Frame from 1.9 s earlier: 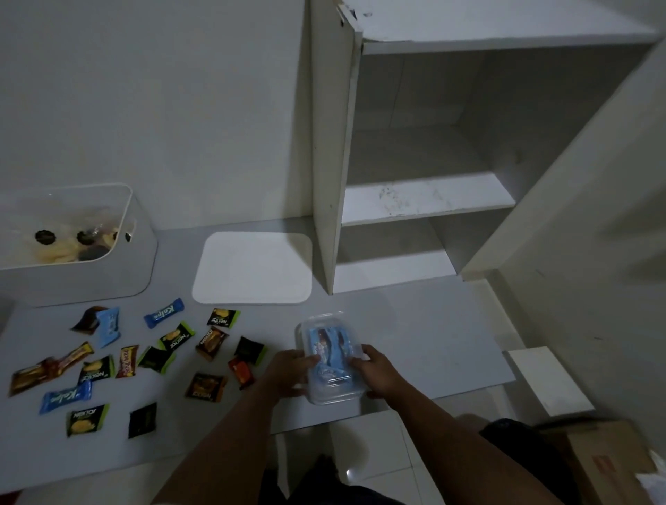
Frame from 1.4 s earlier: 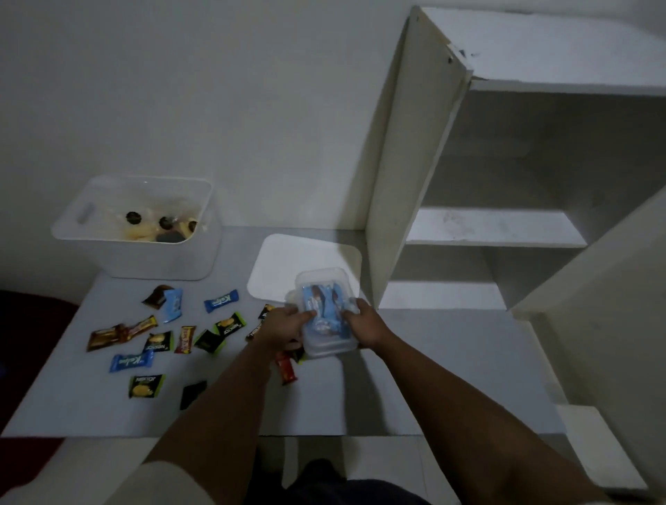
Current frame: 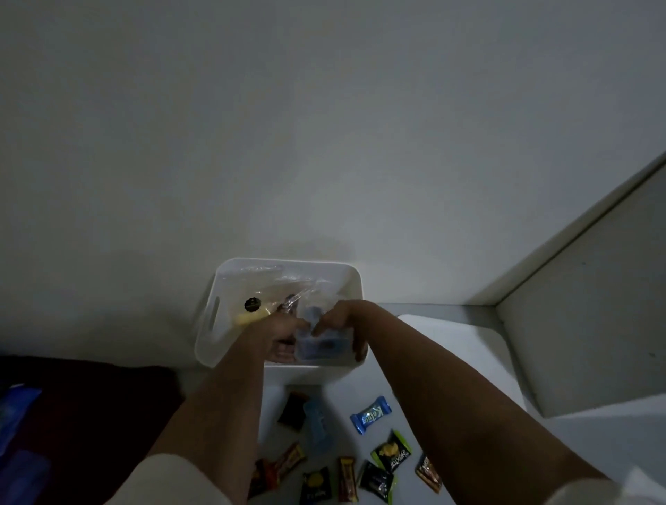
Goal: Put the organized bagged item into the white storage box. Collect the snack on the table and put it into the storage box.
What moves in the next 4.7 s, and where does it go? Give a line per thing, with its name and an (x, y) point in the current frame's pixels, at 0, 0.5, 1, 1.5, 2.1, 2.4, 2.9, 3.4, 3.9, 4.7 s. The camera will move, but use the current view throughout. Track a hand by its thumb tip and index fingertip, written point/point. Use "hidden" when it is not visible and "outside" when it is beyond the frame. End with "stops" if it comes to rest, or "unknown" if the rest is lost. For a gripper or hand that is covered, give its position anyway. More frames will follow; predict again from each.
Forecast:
clear plastic container of blue snacks: (323, 333) (314, 323) (314, 327) (312, 328) (323, 338) stops
red snack bar: outside outside outside outside outside outside outside (421, 492) (397, 476) hidden
black packet with green edges: (377, 480) (377, 480) (377, 480) (377, 480) (377, 480) (377, 480) (377, 480) (373, 479) (357, 471) (375, 475)
black and green Nextar packet: (316, 485) (316, 485) (316, 485) (316, 485) (316, 485) (316, 485) (316, 485) (327, 494) hidden hidden
red and gold snack bar: (288, 460) (288, 460) (288, 460) (288, 460) (288, 460) (288, 460) (288, 460) (318, 456) stops
brown snack packet: (260, 478) (260, 478) (260, 478) (260, 478) (260, 478) (260, 478) (260, 478) (283, 475) hidden hidden
black and green Nextar packet: outside outside outside outside outside outside outside outside outside (337, 485)
black packet with green edges: outside outside outside outside outside outside outside outside (353, 501) hidden
left hand: (309, 331)/(304, 337) (306, 347)/(308, 335) (304, 348)/(301, 334) (299, 329)/(298, 320) (354, 424)/(348, 405) outside outside/(273, 498) outside/(318, 481) outside/(321, 493) (329, 504)/(335, 488)
right hand: (315, 335)/(339, 324) (295, 355)/(329, 303) (303, 365)/(331, 299) (317, 354)/(327, 324) (433, 423)/(431, 403) outside/(478, 491) outside outside/(385, 486) outside/(354, 487) (363, 500)/(373, 482)

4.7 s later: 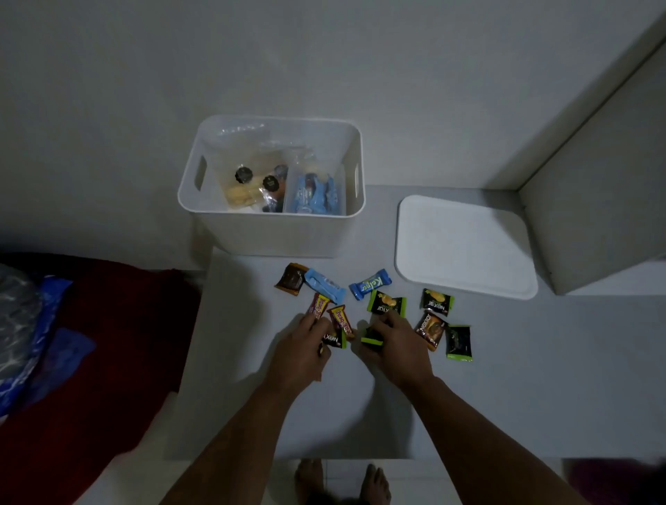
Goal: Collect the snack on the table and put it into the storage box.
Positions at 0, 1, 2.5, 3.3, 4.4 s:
light blue snack packet: (324, 285) (324, 285) (324, 285) (341, 305) (348, 335)
black and green Nextar packet: (386, 304) (386, 304) (386, 304) (367, 305) (373, 300)
black packet with green edges: (373, 335) (270, 142) hidden hidden hidden
red and gold snack bar: (341, 321) (341, 321) (341, 321) (354, 329) (373, 322)
black and green Nextar packet: (333, 336) (230, 151) hidden hidden hidden
left hand: (323, 349)/(329, 335) (238, 151)/(224, 155) (344, 327)/(304, 265) (357, 316)/(341, 280) (351, 327)/(347, 313)
right hand: (358, 348)/(369, 336) (253, 154)/(262, 159) (416, 340)/(473, 301) (363, 315)/(371, 272) (369, 308)/(377, 290)

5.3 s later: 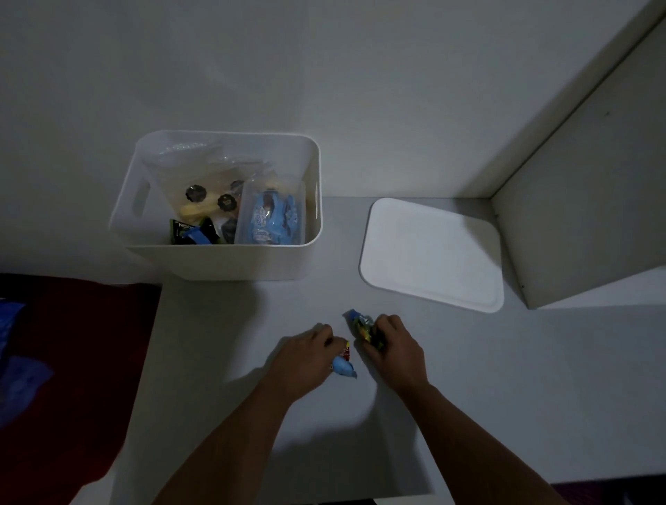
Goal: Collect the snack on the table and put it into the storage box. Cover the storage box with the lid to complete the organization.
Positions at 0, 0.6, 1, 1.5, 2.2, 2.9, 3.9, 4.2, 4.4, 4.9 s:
white storage box lid: (433, 254) (433, 254) (433, 254) (433, 254) (433, 254) (441, 249) (465, 215) (421, 181) (349, 162) (218, 191)
light blue snack packet: (342, 365) (314, 258) (197, 107) (192, 168) (207, 219) (207, 219) (207, 219) (207, 219) hidden hidden
blue Kalpa wafer packet: (356, 319) (365, 238) hidden hidden hidden hidden hidden hidden hidden hidden
black and green Nextar packet: (368, 332) (384, 255) (262, 119) hidden hidden hidden hidden hidden hidden hidden
left hand: (329, 375)/(338, 353) (322, 266)/(312, 253) (189, 113)/(181, 135) (183, 173)/(184, 192) (325, 163)/(317, 162) (404, 255)/(381, 231) (402, 194)/(387, 188) (339, 149)/(321, 139) (247, 129)/(244, 125) (111, 191)/(126, 188)
right hand: (360, 343)/(375, 338) (372, 271)/(391, 266) (259, 145)/(275, 138) (177, 185)/(194, 187) (354, 165)/(350, 165) (478, 253)/(489, 261) (551, 222)/(540, 232) (519, 194)/(509, 206) (456, 181)/(449, 180) (316, 188)/(316, 183)

